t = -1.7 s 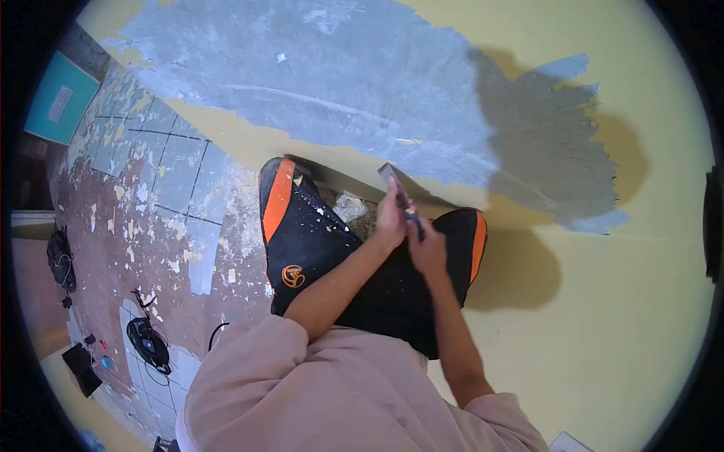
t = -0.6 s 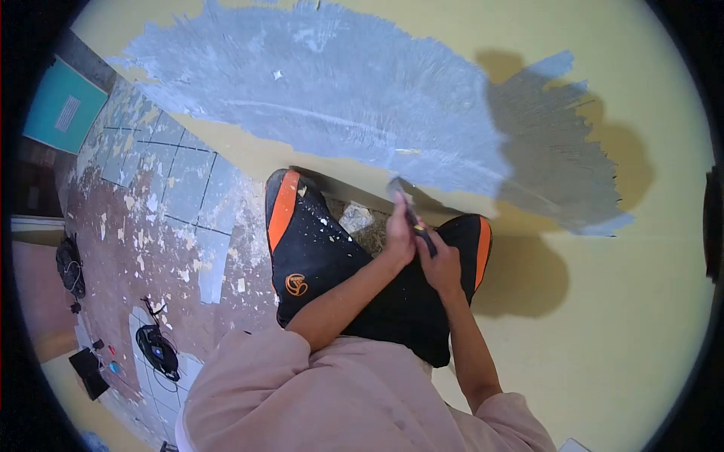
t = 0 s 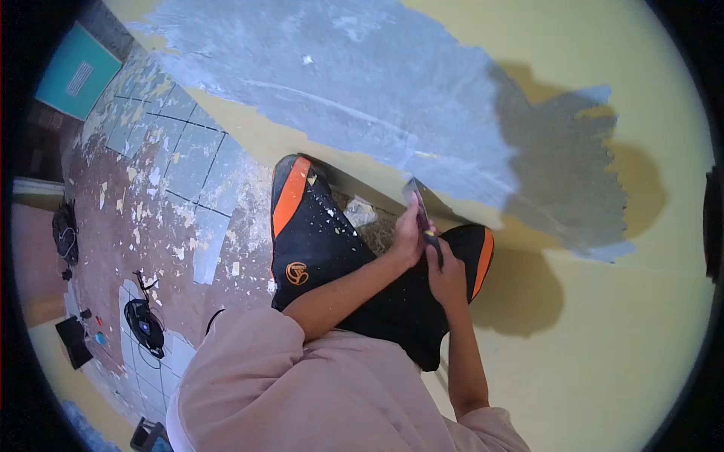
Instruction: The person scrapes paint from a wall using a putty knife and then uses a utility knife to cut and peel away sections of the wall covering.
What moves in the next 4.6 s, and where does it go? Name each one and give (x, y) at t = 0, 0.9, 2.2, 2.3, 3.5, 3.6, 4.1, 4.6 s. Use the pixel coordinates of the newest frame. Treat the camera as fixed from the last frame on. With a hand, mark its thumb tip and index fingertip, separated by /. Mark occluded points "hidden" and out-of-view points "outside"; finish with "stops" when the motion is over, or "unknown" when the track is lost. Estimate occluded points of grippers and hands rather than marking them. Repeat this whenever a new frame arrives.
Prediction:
putty knife with dark handle: (424, 219) (399, 198) (397, 205) (395, 203) (386, 200) (375, 197) (351, 189) (342, 184)
left hand: (406, 193)/(422, 207) (380, 169)/(395, 183) (378, 173)/(395, 186) (377, 170)/(394, 187) (371, 172)/(391, 187) (363, 171)/(384, 186) (344, 162)/(363, 171) (338, 157)/(357, 170)
right hand: (429, 247)/(433, 234) (402, 221)/(403, 196) (395, 226)/(400, 201) (394, 221)/(399, 199) (391, 217)/(393, 200) (387, 218)/(389, 199) (359, 205)/(362, 184) (349, 204)/(352, 182)

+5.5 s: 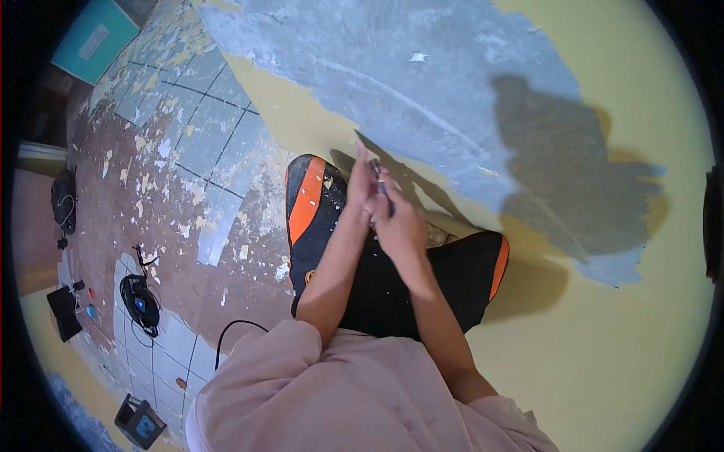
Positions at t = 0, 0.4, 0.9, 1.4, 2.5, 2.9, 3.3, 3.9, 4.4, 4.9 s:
putty knife with dark handle: (377, 176) (376, 181) (354, 166) (361, 170) (369, 175) (353, 168) (387, 191) (369, 177) (373, 177) (332, 153)
left hand: (372, 145)/(386, 163) (361, 142)/(382, 163) (345, 132)/(366, 150) (353, 135)/(376, 155) (352, 144)/(374, 160) (344, 143)/(361, 159) (369, 150)/(383, 175) (356, 146)/(379, 166) (349, 136)/(365, 165) (316, 126)/(346, 146)
right hand: (384, 202)/(391, 174) (381, 206)/(386, 181) (362, 195)/(368, 170) (364, 200)/(374, 174) (371, 200)/(378, 174) (359, 197)/(366, 173) (381, 210)/(388, 186) (370, 194)/(375, 172) (365, 197)/(371, 169) (337, 171)/(340, 145)

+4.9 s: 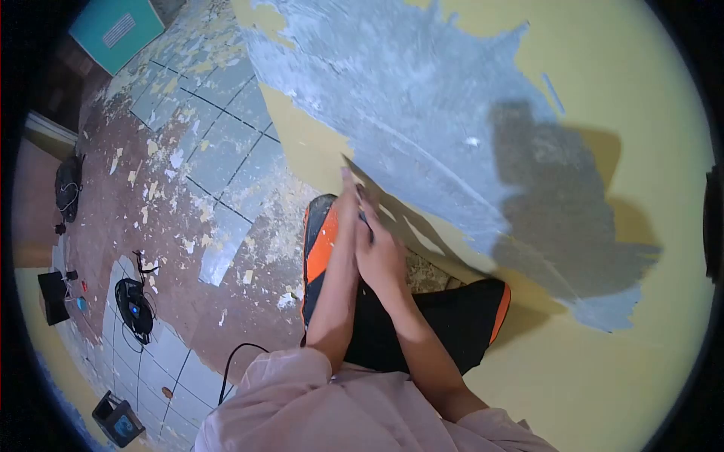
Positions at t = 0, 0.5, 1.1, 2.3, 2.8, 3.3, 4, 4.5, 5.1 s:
putty knife with dark handle: (359, 201) (420, 242) (473, 277) (475, 285) (473, 273) (472, 277) (473, 282) (472, 276) (476, 280)
left hand: (342, 169)/(369, 192) (404, 205)/(422, 227) (458, 245)/(471, 266) (464, 254)/(491, 276) (481, 266)/(485, 266) (478, 267)/(478, 270) (476, 269)/(475, 275) (478, 265)/(474, 264) (479, 261)/(478, 272)
right hand: (367, 224)/(371, 198) (424, 267)/(431, 245) (478, 296)/(480, 281) (481, 310)/(481, 292) (480, 296)/(484, 282) (477, 304)/(483, 289) (477, 311)/(481, 295) (480, 306)/(481, 293) (484, 303)/(486, 288)

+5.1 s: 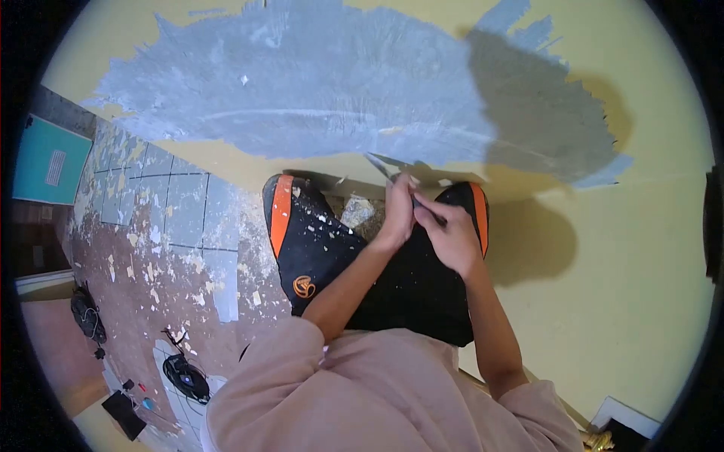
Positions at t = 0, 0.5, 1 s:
putty knife with dark handle: (406, 190) (392, 185) (387, 183)
left hand: (405, 170)/(410, 181) (395, 171)/(401, 167) (390, 169)/(403, 166)
right hand: (419, 207)/(419, 192) (401, 205)/(402, 191) (393, 205)/(393, 186)

